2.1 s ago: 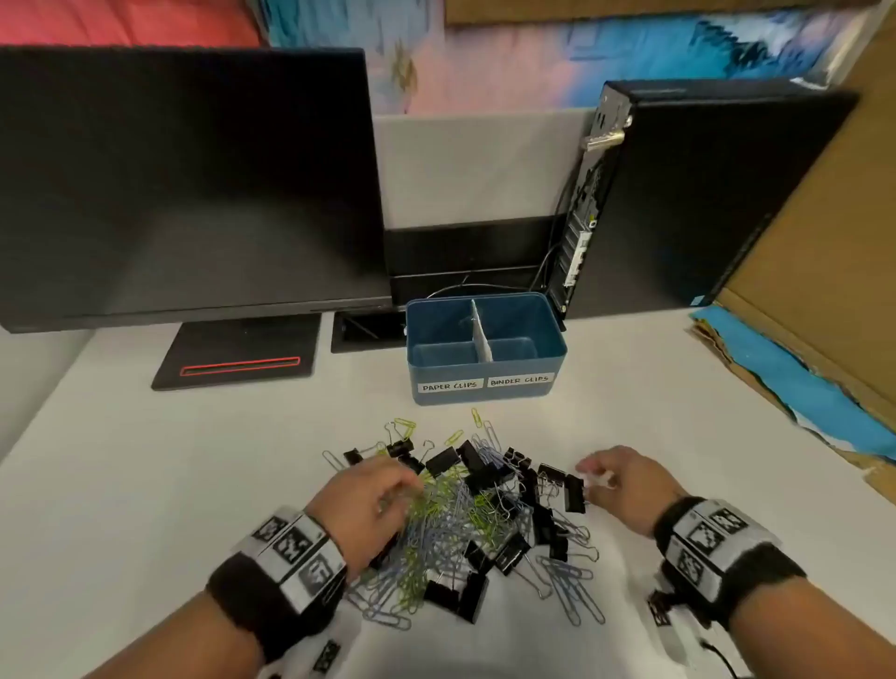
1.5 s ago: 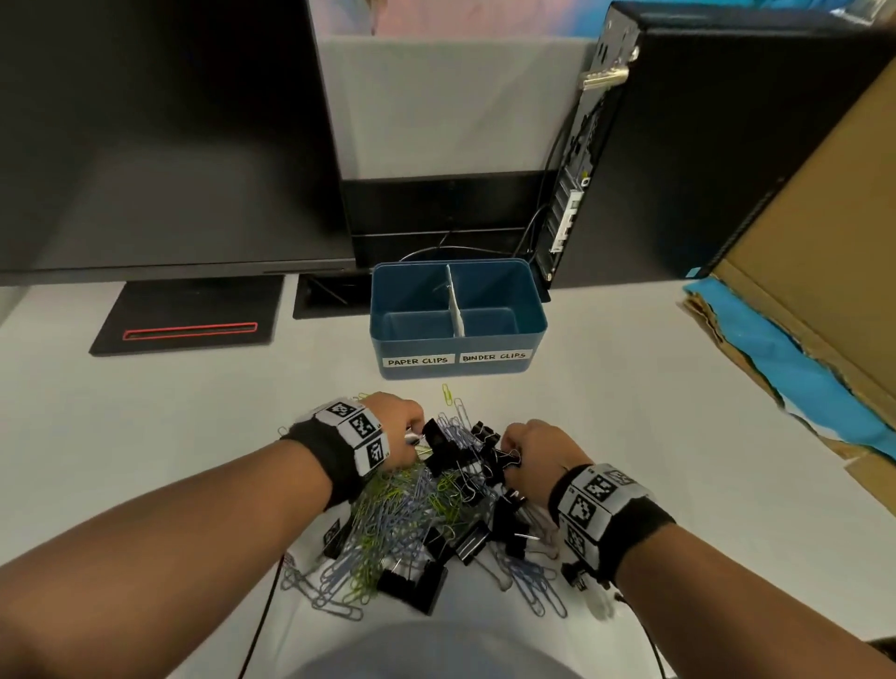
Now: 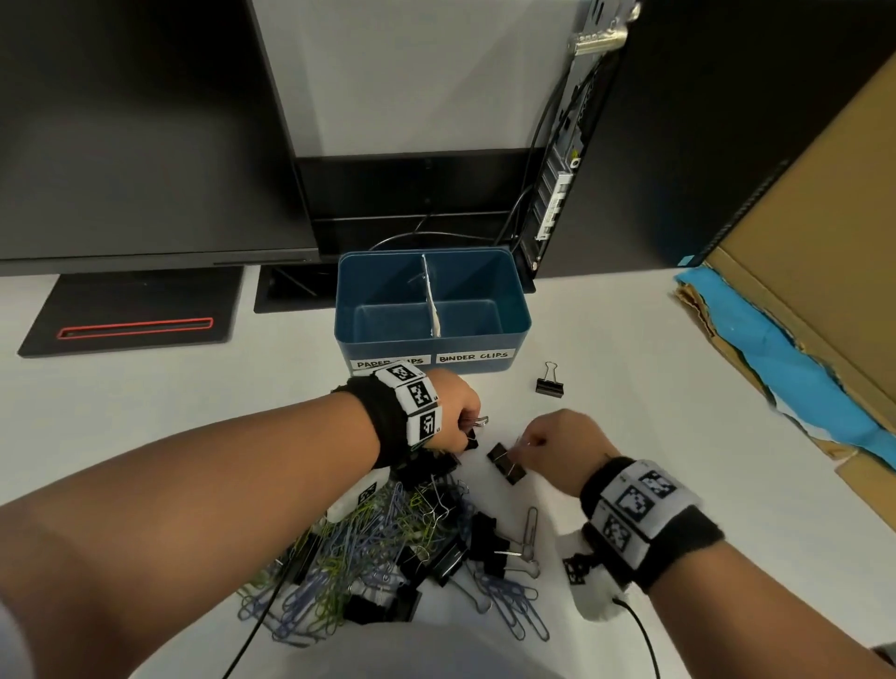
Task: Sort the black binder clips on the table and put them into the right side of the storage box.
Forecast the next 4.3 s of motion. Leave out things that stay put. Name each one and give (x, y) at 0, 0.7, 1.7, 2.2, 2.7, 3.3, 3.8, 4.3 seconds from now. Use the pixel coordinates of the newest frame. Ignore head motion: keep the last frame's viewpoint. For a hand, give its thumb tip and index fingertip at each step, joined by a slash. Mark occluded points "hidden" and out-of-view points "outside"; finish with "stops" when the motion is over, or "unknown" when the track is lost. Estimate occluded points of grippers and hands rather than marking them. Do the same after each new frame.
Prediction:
black binder clip: (505, 463) (559, 446) stops
black binder clip: (472, 434) (518, 400) (552, 381) (538, 407) stops
large black binder clip: (484, 538) (484, 538) (484, 538) (484, 538) (484, 538) (484, 538) (491, 550) (507, 535)
left hand: (462, 438)/(461, 433) (515, 415)/(517, 402) (466, 440)/(467, 411) (461, 451)/(457, 440) (478, 419)/(488, 394) (488, 418)/(484, 413) (479, 482)/(487, 471) (455, 575)/(469, 535)
right hand: (510, 443)/(529, 459) (522, 418)/(516, 395) (572, 389)/(567, 379) (558, 452)/(551, 426) (571, 404)/(555, 393) (554, 410)/(535, 377) (488, 573)/(464, 522) (503, 550)/(480, 514)

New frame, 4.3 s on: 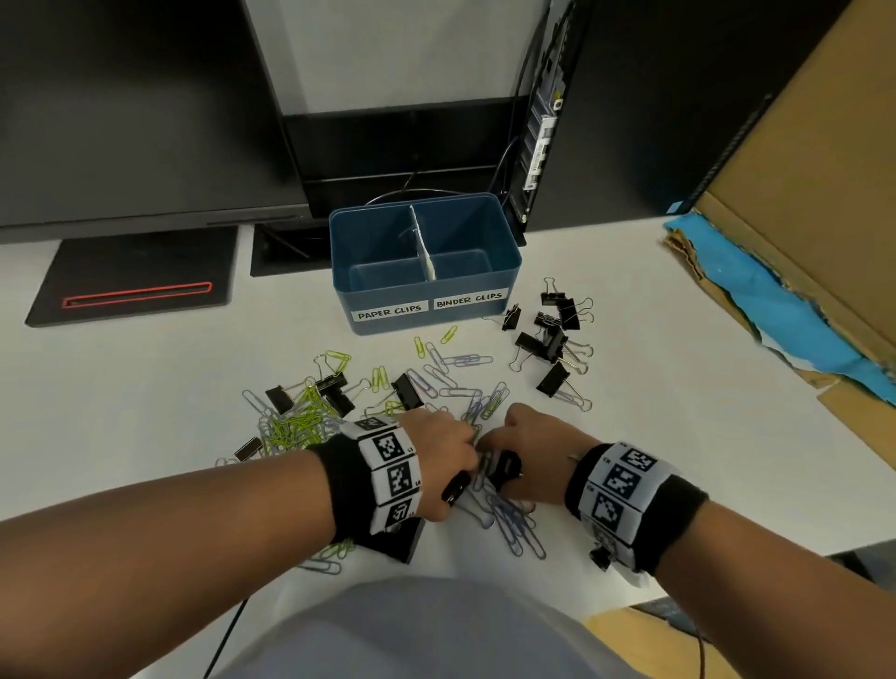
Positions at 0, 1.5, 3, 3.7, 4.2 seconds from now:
large black binder clip: (504, 468) (605, 354) stops
bunch of black binder clips: hidden hidden (316, 486) (326, 421) (348, 400)
pair of large black binder clips: (395, 540) (395, 540) (395, 540) (383, 532) (411, 526)
left hand: (455, 502)/(467, 469) (430, 370)/(460, 365) (298, 523)/(328, 460) (329, 464)/(321, 425) (358, 439)/(347, 393)
right hand: (500, 480)/(478, 451) (522, 429)/(514, 408) (454, 439)/(449, 425) (404, 524)/(370, 511) (418, 524)/(403, 518)

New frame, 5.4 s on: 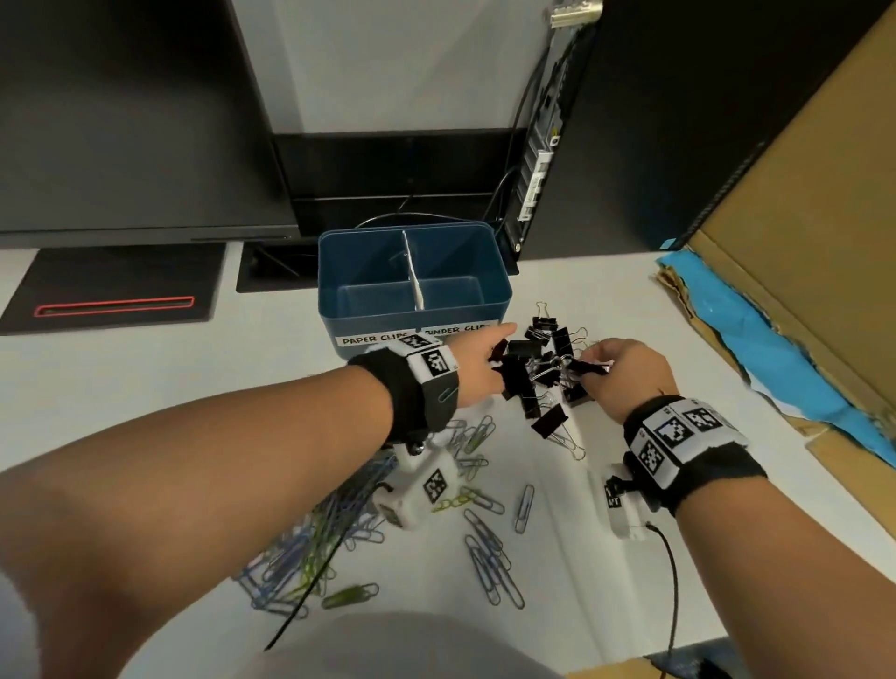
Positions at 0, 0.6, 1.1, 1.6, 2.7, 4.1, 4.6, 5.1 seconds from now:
pair of large black binder clips: (588, 368) (586, 399) (586, 399) (586, 399) (586, 399) (586, 399) hidden hidden
small black binder clip: hidden (321, 426) (313, 417) (331, 426) (327, 431) (376, 415) (551, 369) hidden
small black binder clip: hidden hidden (247, 424) (247, 424) (248, 431) (333, 386) (493, 366) hidden
left hand: (500, 387)/(511, 326) (308, 433)/(320, 397) (219, 494)/(233, 442) (224, 486)/(235, 459) (260, 408)/(246, 403) (341, 393)/(345, 391) (505, 384)/(488, 357) (429, 445)/(443, 386)
right hand: (588, 372)/(581, 358) (345, 425)/(340, 410) (322, 420)/(310, 408) (338, 434)/(332, 419) (333, 432)/(315, 420) (385, 423)/(377, 407) (546, 370)/(573, 368) (500, 439)/(506, 391)

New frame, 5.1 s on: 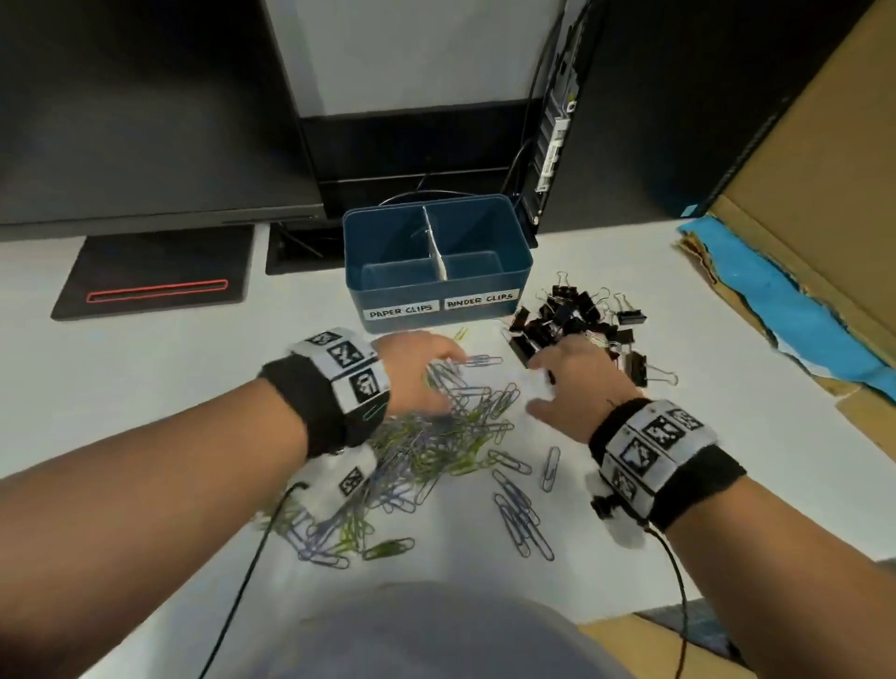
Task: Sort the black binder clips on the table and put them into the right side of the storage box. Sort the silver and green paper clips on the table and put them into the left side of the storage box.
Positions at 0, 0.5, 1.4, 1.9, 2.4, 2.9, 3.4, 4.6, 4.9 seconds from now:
bunch of silver and green paper clips: (441, 434) (384, 454) (382, 256) (392, 276) (392, 276) (392, 276) (392, 276) hidden hidden
bunch of silver and green paper clips: hidden hidden (349, 462) (349, 462) (349, 462) (354, 454) (361, 445) (385, 240) (391, 273)
left hand: (457, 407)/(468, 353) (371, 508)/(370, 431) (331, 242)/(355, 232) (373, 241)/(389, 232) (263, 418)/(262, 389) (318, 562)/(340, 421) (359, 479)/(353, 410) (376, 238)/(373, 223) (385, 236)/(390, 229)
right hand: (525, 402)/(529, 358) (408, 457)/(394, 426) (419, 238)/(410, 237) (402, 245)/(397, 227) (477, 380)/(474, 361) (376, 505)/(379, 404) (364, 459)/(355, 418) (394, 228)/(385, 221) (395, 236)/(385, 235)

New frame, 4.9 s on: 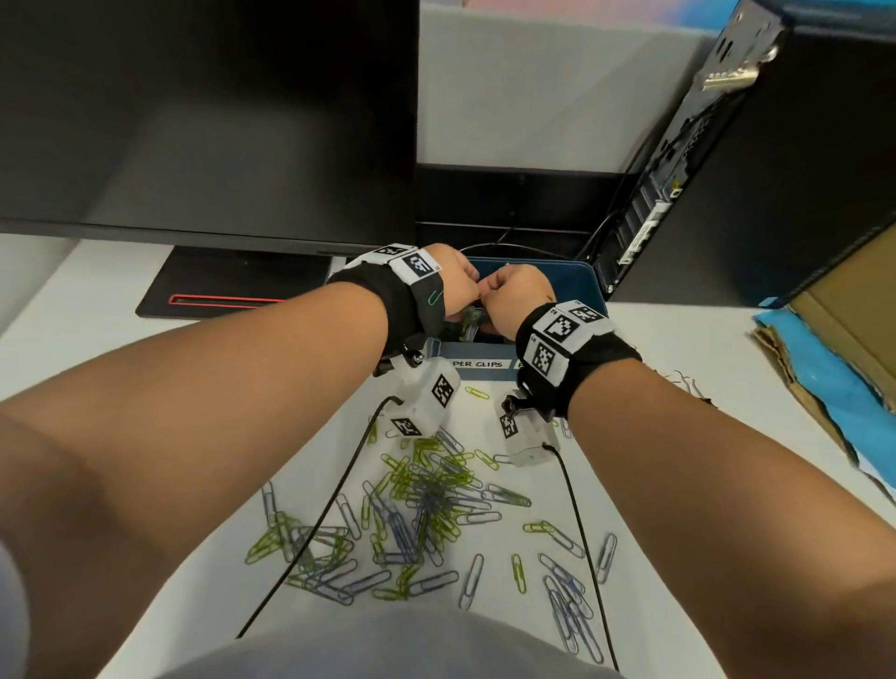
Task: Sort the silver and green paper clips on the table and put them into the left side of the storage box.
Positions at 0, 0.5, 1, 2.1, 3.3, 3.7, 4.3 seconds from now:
left hand: (474, 292)/(476, 283) (378, 333)/(397, 314) (381, 423)/(423, 390) (350, 579)/(380, 470) (336, 532)/(335, 473) (374, 545)/(405, 498) (343, 544)/(367, 495)
right hand: (482, 292)/(471, 289) (561, 387)/(545, 394) (508, 438)/(498, 428) (500, 471)/(473, 451) (597, 561)/(594, 510) (499, 552)/(496, 487) (425, 636)/(407, 582)

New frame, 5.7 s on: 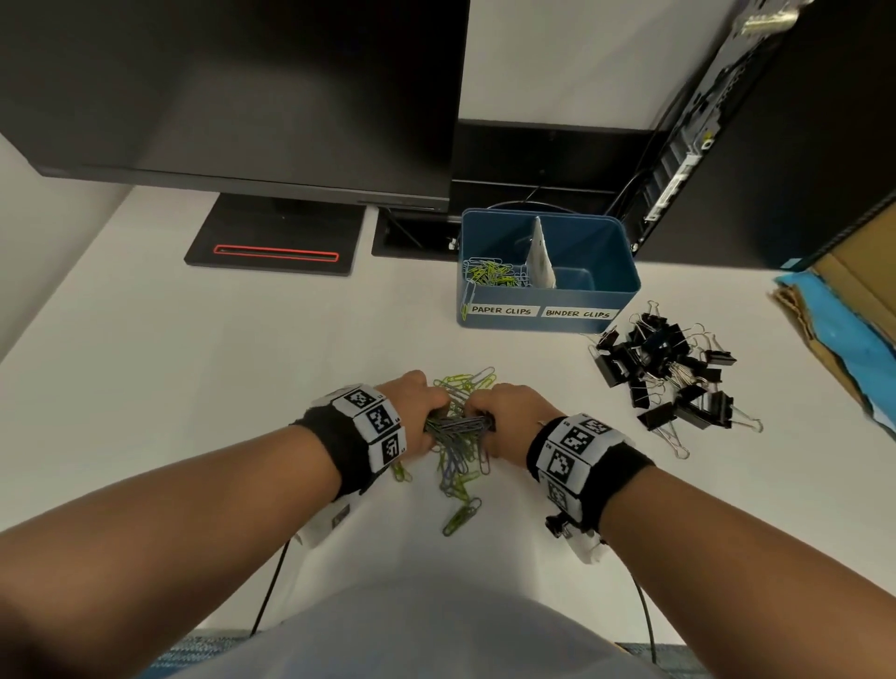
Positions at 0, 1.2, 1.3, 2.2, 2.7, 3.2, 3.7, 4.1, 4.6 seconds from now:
bunch of silver and green paper clips: (459, 423) (493, 253) (496, 272) stops
bunch of silver and green paper clips: hidden (459, 424) (459, 424) (459, 424) (459, 424) (453, 418) (460, 439) (462, 428) (446, 393)
left hand: (439, 438)/(439, 414) (489, 218)/(497, 217) (498, 225)/(501, 220) (481, 304)/(461, 307) (478, 260)/(462, 265) (439, 426)/(444, 362) (471, 516)/(449, 401) (448, 439)/(447, 425) (432, 374)/(438, 367)
right hand: (479, 432)/(470, 422) (517, 243)/(505, 232) (527, 250)/(509, 240) (576, 453)/(569, 413) (529, 411)/(516, 402) (490, 396)/(464, 385) (463, 450)/(465, 415) (492, 416)/(484, 414) (523, 295)/(512, 295)

